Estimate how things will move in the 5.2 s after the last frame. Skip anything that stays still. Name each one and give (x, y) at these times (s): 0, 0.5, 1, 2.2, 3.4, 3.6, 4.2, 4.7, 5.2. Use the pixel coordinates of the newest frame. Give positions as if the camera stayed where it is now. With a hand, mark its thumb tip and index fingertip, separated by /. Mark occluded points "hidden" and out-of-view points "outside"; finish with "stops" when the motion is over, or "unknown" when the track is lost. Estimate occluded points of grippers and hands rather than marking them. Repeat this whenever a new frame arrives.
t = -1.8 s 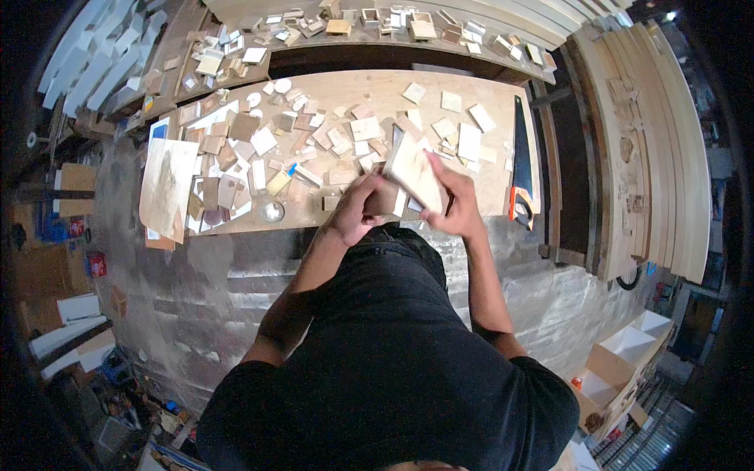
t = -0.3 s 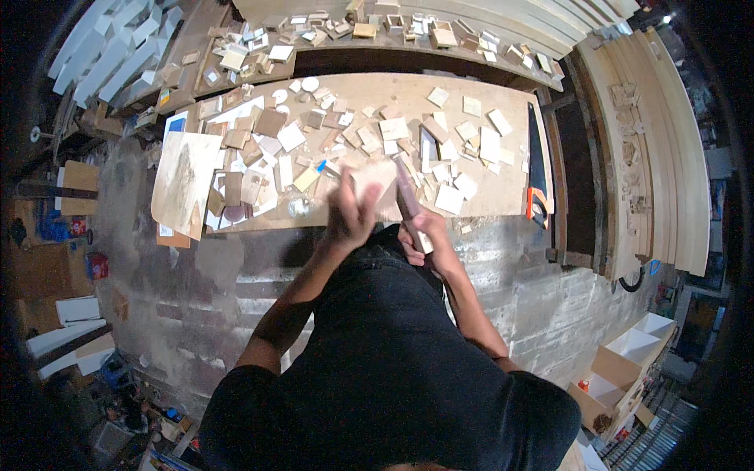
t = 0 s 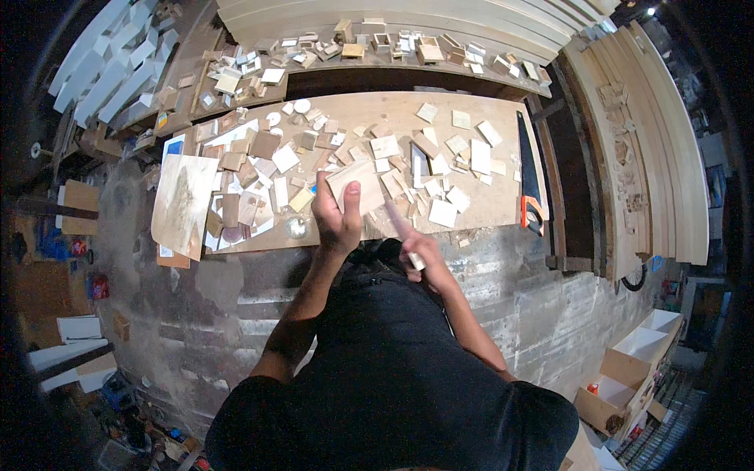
wooden sanding block with dark sandpaper: (402, 230) (437, 173) (493, 169) (409, 186) (383, 182) (383, 193) (426, 191) (426, 176) (426, 174)
square plywood block: (357, 188) (404, 195) (457, 193) (363, 194) (317, 206) (322, 202) (392, 184) (406, 183) (406, 181)
left hand: (354, 182)/(344, 173) (399, 188)/(397, 183) (456, 188)/(442, 188) (368, 210)/(355, 188) (323, 213)/(313, 194) (334, 206)/(328, 187) (404, 189)/(385, 170) (385, 155)/(420, 147) (394, 141)/(430, 130)
right hand: (407, 240)/(401, 241) (444, 213)/(457, 157) (495, 201)/(505, 157) (421, 214)/(387, 185) (397, 204)/(397, 181) (389, 215)/(391, 187) (442, 208)/(426, 185) (433, 211)/(435, 175) (444, 209)/(443, 164)

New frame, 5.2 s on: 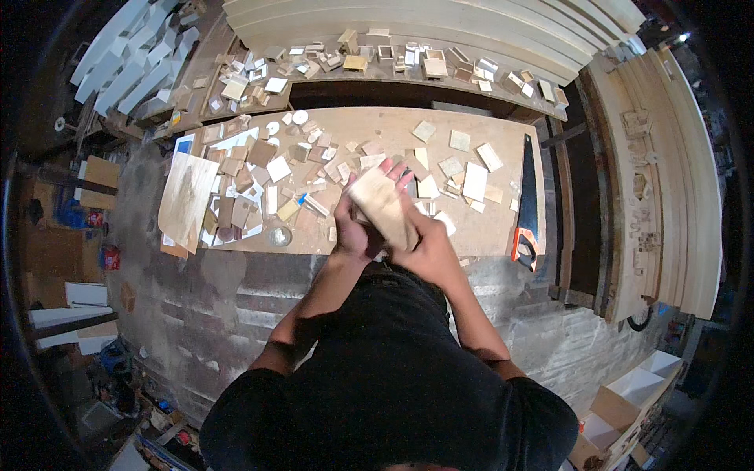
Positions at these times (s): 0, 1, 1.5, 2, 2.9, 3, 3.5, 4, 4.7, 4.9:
wooden sanding block with dark sandpaper: (382, 207) (305, 221) (310, 216) (348, 208) (392, 203) (387, 216) (398, 211) (351, 237) (333, 230) (334, 244)
square plywood block: (360, 212) (294, 235) (305, 232) (331, 224) (372, 215) (388, 188) (351, 212) (332, 252) (310, 249) (307, 258)
left hand: (349, 172)/(395, 160) (285, 201)/(318, 192) (294, 203)/(323, 195) (309, 196)/(352, 177) (362, 177)/(398, 163) (364, 175)/(399, 162) (344, 190)/(356, 184) (348, 267)/(333, 213) (317, 267)/(319, 237) (310, 270)/(316, 243)
right hand: (394, 245)/(403, 196) (301, 264)/(321, 218) (307, 258)/(327, 217) (350, 253)/(361, 200) (405, 244)/(410, 191) (404, 249)/(412, 194) (402, 246)/(412, 202) (361, 268)/(373, 220) (337, 261)/(345, 226) (339, 267)/(345, 235)

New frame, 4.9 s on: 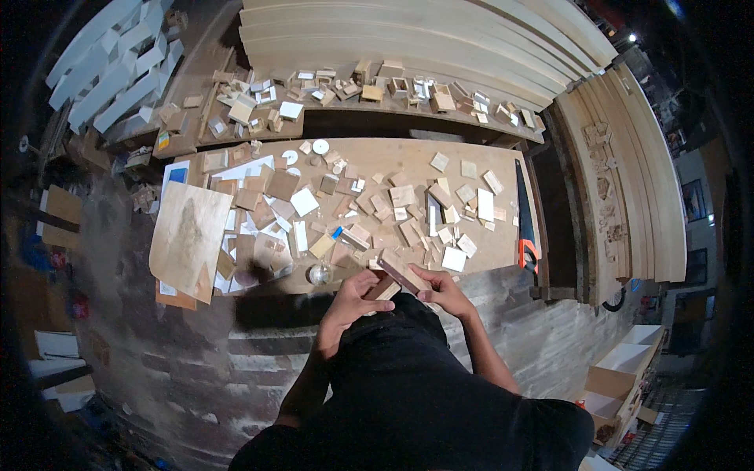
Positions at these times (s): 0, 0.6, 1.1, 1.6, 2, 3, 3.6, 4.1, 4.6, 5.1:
wooden sanding block with dark sandpaper: (403, 273) (420, 279) (433, 273) (478, 235) (500, 229) (501, 246) (447, 276) (435, 265) (404, 273) (421, 252)
square plywood block: (382, 291) (387, 287) (398, 269) (464, 231) (488, 220) (476, 233) (420, 289) (397, 295) (389, 296) (396, 280)
left hand: (392, 302)/(386, 275) (391, 298)/(396, 280) (400, 269)/(401, 263) (465, 238)/(456, 225) (494, 229)/(475, 217) (471, 233)/(473, 224) (419, 278)/(420, 273) (395, 300)/(394, 294) (393, 303)/(392, 293) (392, 289)/(393, 281)
right hand: (416, 294)/(410, 264) (432, 296)/(419, 269) (437, 279)/(427, 261) (492, 241)/(471, 264) (509, 241)/(494, 256) (501, 275)/(506, 235) (465, 300)/(472, 254) (434, 297)/(445, 258) (420, 298)/(429, 254) (425, 286)/(438, 248)

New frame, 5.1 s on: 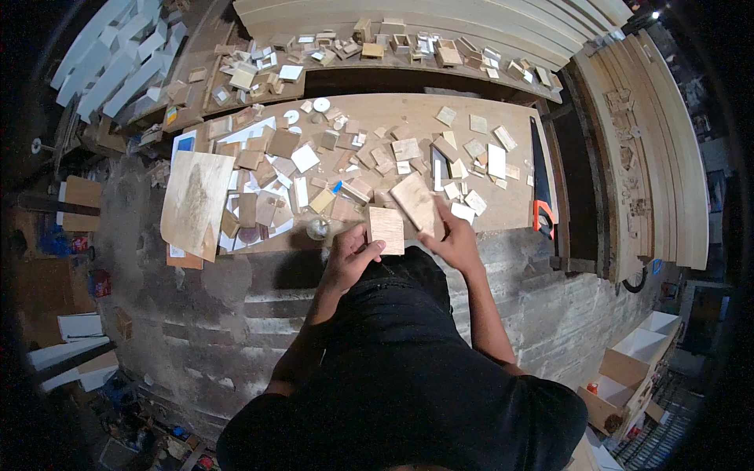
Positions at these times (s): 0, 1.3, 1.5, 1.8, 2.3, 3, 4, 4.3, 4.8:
wooden sanding block with dark sandpaper: (416, 204) (503, 172) (516, 171) (513, 167) (453, 174) (412, 211) (498, 200) (492, 206) (495, 188)
square plywood block: (386, 231) (482, 188) (492, 176) (485, 183) (434, 192) (392, 231) (463, 217) (462, 212) (461, 202)
left hand: (381, 240)/(384, 232) (482, 192)/(488, 196) (493, 176)/(499, 180) (480, 166)/(489, 173) (428, 175)/(442, 177) (378, 213)/(399, 217) (463, 226)/(455, 221) (475, 231)/(465, 229) (459, 203)/(457, 209)
right hand: (419, 240)/(436, 200) (499, 194)/(491, 182) (505, 192)/(507, 174) (501, 194)/(515, 165) (453, 205)/(469, 174) (414, 244)/(427, 205) (499, 229)/(492, 203) (500, 226)/(489, 212) (498, 200)/(480, 196)

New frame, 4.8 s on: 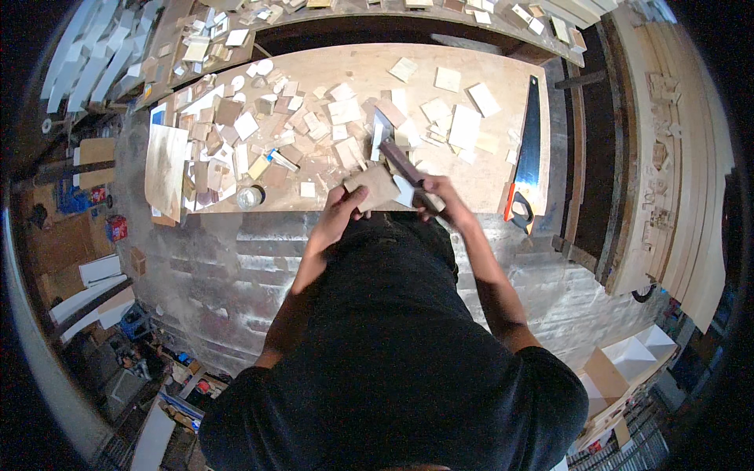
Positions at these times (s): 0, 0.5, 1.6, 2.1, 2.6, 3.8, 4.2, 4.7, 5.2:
wooden sanding block with dark sandpaper: (410, 177) (446, 184) (390, 162) (380, 173) (436, 172) (452, 173) stops
square plywood block: (372, 187) (349, 169) (373, 167) (354, 171) (322, 179) (238, 216) (226, 212) (221, 211) (223, 218)
left hand: (365, 189)/(368, 194) (338, 170)/(343, 176) (355, 151)/(372, 136) (334, 162)/(362, 148) (297, 179)/(319, 164) (218, 216)/(237, 200) (206, 210)/(227, 195) (202, 209)/(221, 195) (206, 221)/(222, 199)
right hand: (422, 188)/(410, 177) (448, 192)/(455, 193) (398, 196)/(409, 157) (394, 202)/(400, 166) (438, 193)/(453, 168) (325, 167)/(322, 154) (301, 171)/(307, 157) (317, 156)/(320, 159) (323, 171)/(334, 156)

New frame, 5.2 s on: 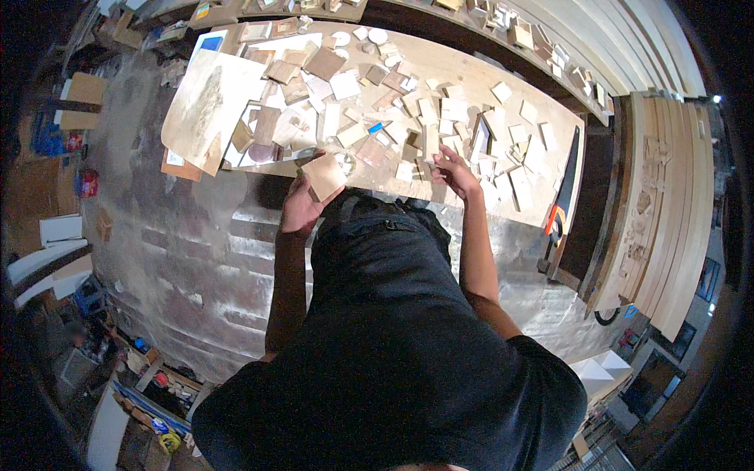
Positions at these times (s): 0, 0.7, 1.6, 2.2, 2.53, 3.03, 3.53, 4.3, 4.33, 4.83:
square plywood block: (324, 177) (365, 182) (418, 189) (330, 216) (335, 229) (329, 229) (382, 190) (468, 187) (468, 186) (509, 174)
pale rectangular wood piece: (431, 142) (400, 180) (442, 190) (450, 157) hidden hidden hidden hidden hidden hidden
small tan wood piece: hidden hidden hidden hidden (395, 132) (406, 120) (426, 189) (518, 193) (519, 193) (549, 186)
left hand: (303, 175)/(322, 154) (394, 225)/(350, 142) (418, 217)/(409, 169) (336, 220)/(323, 202) (333, 240)/(326, 215) (328, 257)/(308, 189) (410, 254)/(363, 142) (436, 156)/(465, 160) (437, 150)/(466, 158) (484, 130)/(513, 153)
right hand: (435, 157)/(435, 146) (410, 210)/(414, 157) (441, 200)/(447, 167) (446, 162)/(461, 152) (408, 145)/(408, 125) (405, 137)/(404, 106) (422, 224)/(427, 156) (501, 229)/(521, 162) (501, 228)/(522, 162) (531, 213)/(551, 162)

